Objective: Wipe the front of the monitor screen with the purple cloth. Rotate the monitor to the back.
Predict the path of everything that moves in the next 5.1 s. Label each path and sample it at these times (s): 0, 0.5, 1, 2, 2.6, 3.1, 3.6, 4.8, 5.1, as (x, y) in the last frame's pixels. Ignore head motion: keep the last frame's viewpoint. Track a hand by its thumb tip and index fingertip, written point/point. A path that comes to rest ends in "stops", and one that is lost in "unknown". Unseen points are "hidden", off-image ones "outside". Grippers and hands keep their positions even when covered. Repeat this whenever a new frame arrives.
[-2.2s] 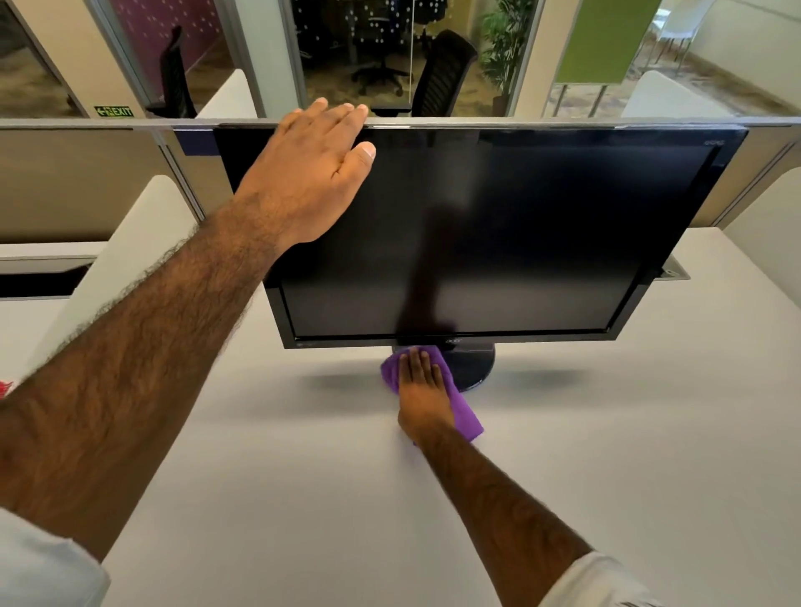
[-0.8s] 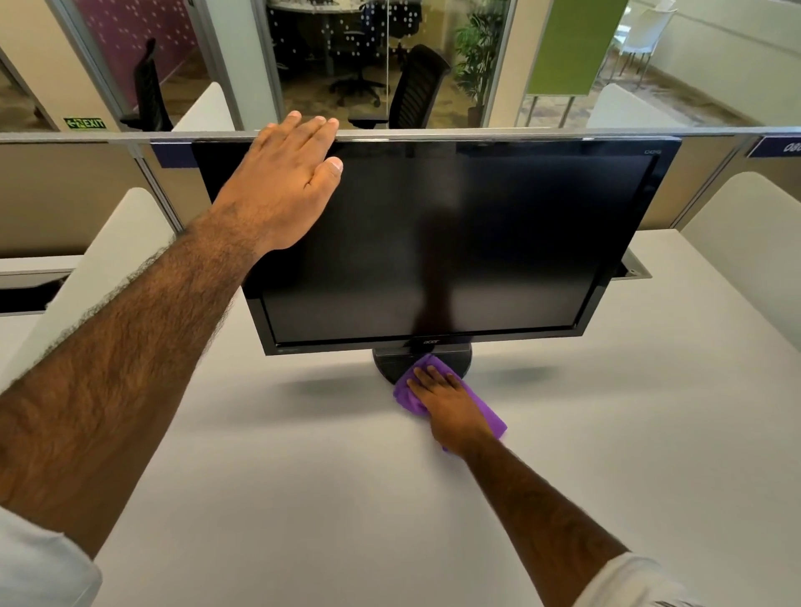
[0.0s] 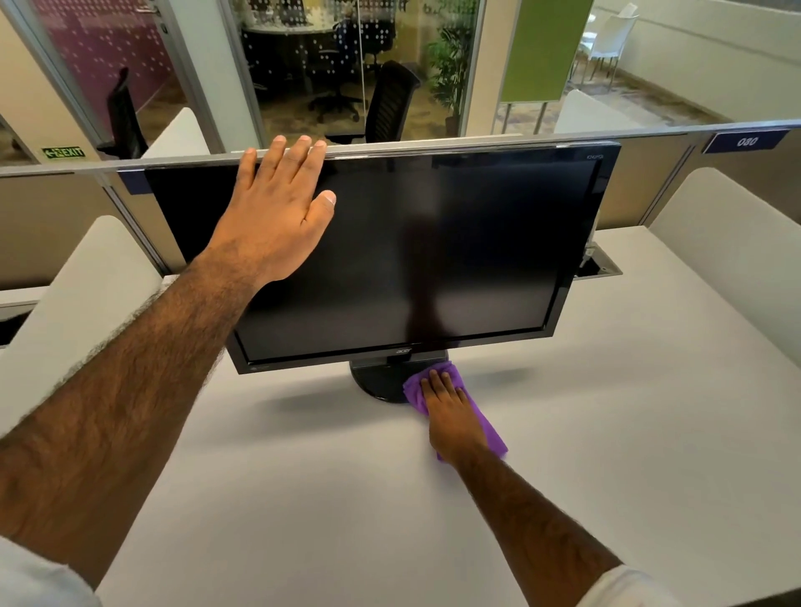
black computer monitor: (394, 263) (395, 264) (387, 270) (387, 280) (411, 269) (410, 270) (425, 273) (430, 281) (436, 285)
purple cloth: (453, 411) (452, 414) (502, 449) (539, 454) stops
left hand: (324, 191)/(316, 140) (319, 190)/(315, 142) (318, 189)/(316, 141) (300, 196)/(279, 143) (303, 189)/(282, 135) (296, 179)/(283, 134) (342, 157)/(323, 122) (436, 153)/(393, 124) (486, 165)/(427, 133)
right hand: (435, 423)/(428, 371) (433, 430)/(431, 375) (472, 437)/(492, 404) (533, 184)/(572, 120) (545, 176)/(559, 133) (542, 197)/(574, 136) (560, 212)/(588, 152) (547, 260)/(601, 189) (575, 250)/(613, 198)

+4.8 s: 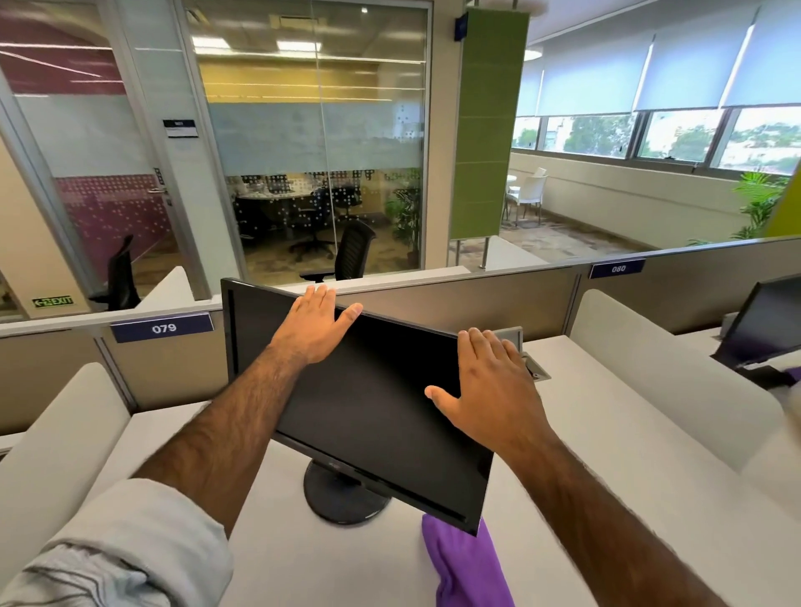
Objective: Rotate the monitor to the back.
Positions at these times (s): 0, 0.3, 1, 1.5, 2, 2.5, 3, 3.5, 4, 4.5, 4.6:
black computer monitor: (354, 400) (358, 403) (356, 408) (364, 412) (372, 420) (379, 424) (383, 430) (373, 405) (368, 406) (343, 410) (347, 408)
left hand: (355, 308)/(329, 288) (388, 315)/(352, 293) (393, 323)/(362, 295) (392, 324)/(358, 301) (384, 327)/(352, 306) (377, 336)/(359, 307) (412, 379)/(375, 327) (417, 408)/(381, 339) (388, 419)/(369, 347) (336, 412)/(336, 355) (341, 409)/(334, 354)
right hand: (427, 380)/(460, 328) (445, 371)/(472, 332) (427, 399)/(453, 347) (470, 402)/(471, 361) (477, 424)/(454, 380) (424, 463)/(402, 413) (431, 359)/(393, 312) (391, 337)/(334, 314) (388, 338)/(338, 312) (377, 337)/(333, 305) (380, 333)/(337, 301)

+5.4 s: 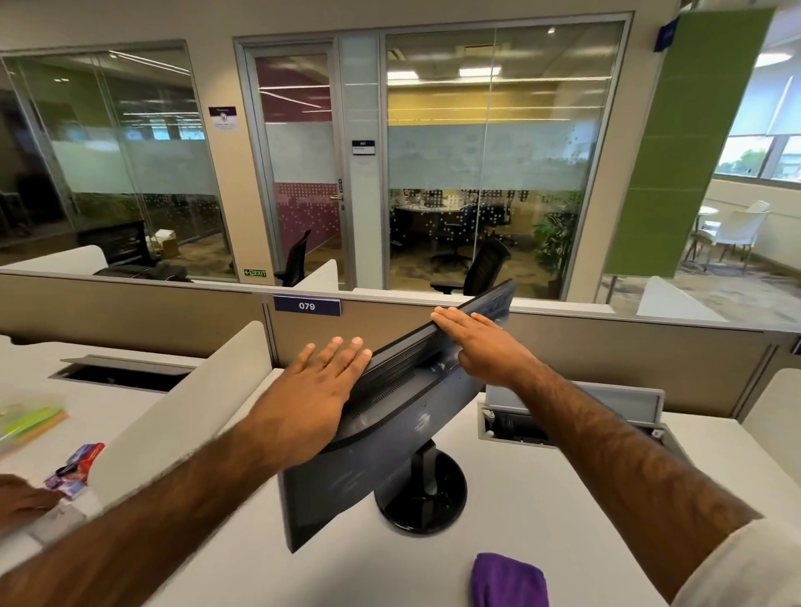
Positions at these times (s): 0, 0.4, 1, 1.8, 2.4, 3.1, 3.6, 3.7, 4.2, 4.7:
black computer monitor: (400, 407) (408, 400) (401, 399) (404, 398) (405, 395) stops
left hand: (343, 383)/(367, 335) (395, 404)/(355, 344) (360, 400)/(339, 336) (361, 392)/(314, 346) (342, 380)/(308, 329) (324, 369)/(304, 319) (325, 367)/(307, 323) (326, 365)/(307, 320) (322, 357)/(310, 313) (317, 351)/(312, 308)
right hand: (469, 349)/(435, 308) (460, 331)/(456, 302) (454, 339)/(458, 305) (493, 328)/(497, 301) (491, 334)/(502, 303) (493, 346)/(512, 309) (517, 336)/(535, 305) (518, 338)/(538, 307) (517, 344)/(543, 313) (517, 353)/(549, 321)

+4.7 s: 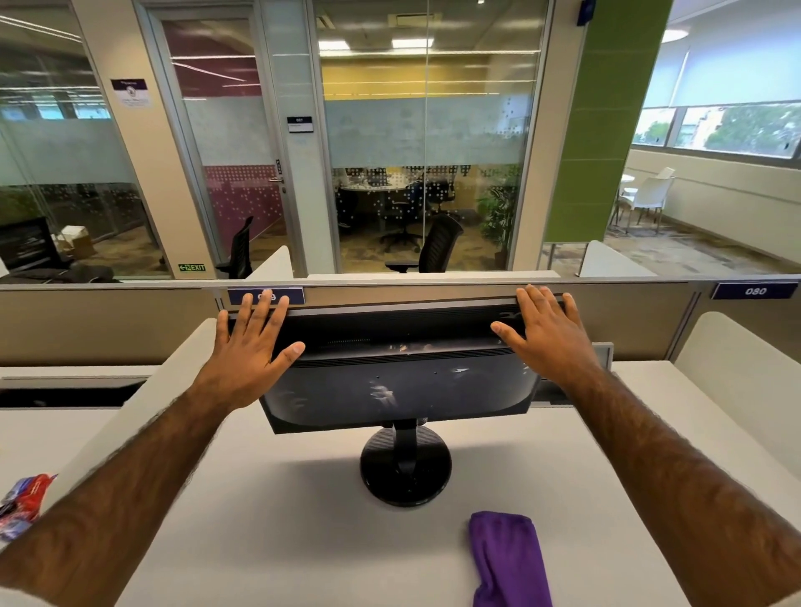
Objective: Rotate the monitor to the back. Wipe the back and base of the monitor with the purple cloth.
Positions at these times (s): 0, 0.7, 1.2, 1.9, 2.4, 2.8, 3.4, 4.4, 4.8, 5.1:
black computer monitor: (396, 370) (388, 370) (383, 369) (379, 372) (379, 369) (398, 363) (407, 362) (404, 357) (398, 361) (388, 356)
purple cloth: (509, 564) (509, 564) (509, 564) (509, 564) (499, 579) (503, 567) (530, 363) (427, 371) (461, 373) (377, 370)
left hand: (299, 342)/(284, 298) (290, 336)/(285, 295) (284, 335)/(282, 294) (306, 341)/(310, 304) (363, 343)/(368, 303) (400, 332)/(409, 300) (404, 332)/(415, 303) (406, 331)/(416, 301) (287, 319)/(291, 295) (272, 324)/(282, 295)
right hand: (498, 322)/(522, 289) (496, 331)/(530, 297) (492, 328)/(528, 295) (495, 353)/(529, 318) (475, 546)/(502, 513) (490, 593)/(493, 565) (522, 362)/(547, 337) (401, 376)/(415, 341) (442, 367)/(458, 346) (362, 375)/(371, 344)

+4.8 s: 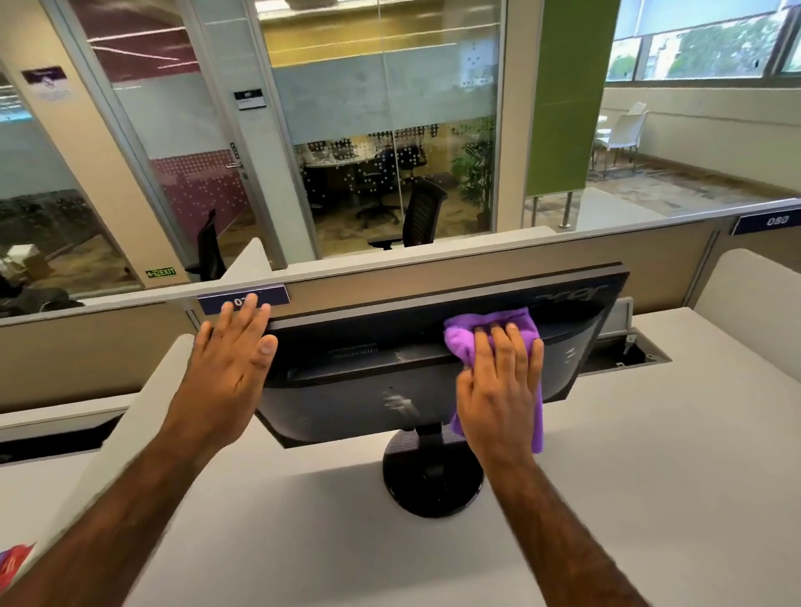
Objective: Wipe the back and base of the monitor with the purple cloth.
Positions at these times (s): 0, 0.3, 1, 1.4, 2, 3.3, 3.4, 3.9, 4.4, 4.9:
black computer monitor: (419, 369) (407, 366) (386, 370) (357, 376) (346, 381) (370, 368) stops
purple cloth: (494, 369) (382, 382) (324, 391) (221, 413) (236, 408) (267, 438) (275, 442) (293, 411) (254, 427) (310, 444)
left hand: (270, 343)/(271, 306) (252, 351)/(260, 308) (136, 345)/(199, 331) (132, 349)/(201, 330) (147, 367)/(210, 344) (198, 397)/(239, 378) (198, 398)/(241, 378) (198, 398)/(238, 377) (197, 395)/(242, 378) (201, 400)/(241, 376)
right hand: (471, 366)/(484, 336) (375, 389)/(380, 350) (353, 392)/(356, 352) (273, 431)/(232, 374) (312, 418)/(254, 395) (318, 429)/(270, 418) (316, 448)/(271, 432) (346, 392)/(298, 379) (300, 416)/(252, 406) (346, 453)/(302, 442)

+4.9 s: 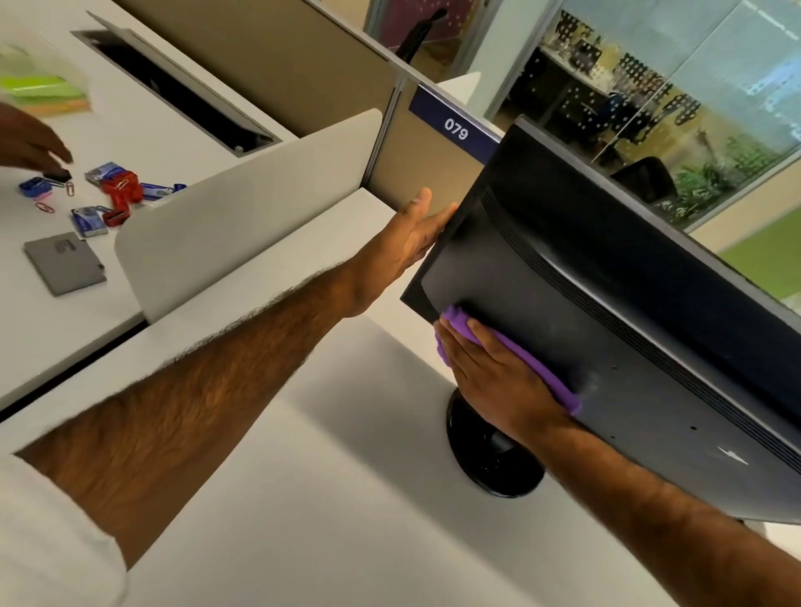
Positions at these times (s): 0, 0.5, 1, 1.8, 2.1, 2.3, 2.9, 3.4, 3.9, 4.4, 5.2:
black computer monitor: (623, 337) (643, 344) (645, 353) (642, 360) (676, 374) (691, 383) (794, 427) outside outside outside outside
purple cloth: (501, 354) (517, 283) (573, 323) (596, 333) (689, 412) (667, 397) (777, 465) outside outside (765, 505) (708, 494)
left hand: (426, 202)/(454, 210) (429, 203)/(454, 209) (418, 202)/(449, 214) (433, 202)/(449, 213) (476, 150)/(497, 155) (540, 157)/(536, 121) outside outside outside outside outside
right hand: (471, 371)/(448, 325) (493, 294)/(481, 239) (560, 342)/(577, 277) (570, 348)/(623, 292) (663, 407)/(724, 368) (634, 395)/(705, 357) (753, 460)/outside outside outside (788, 503)/outside (800, 539)/(770, 534)

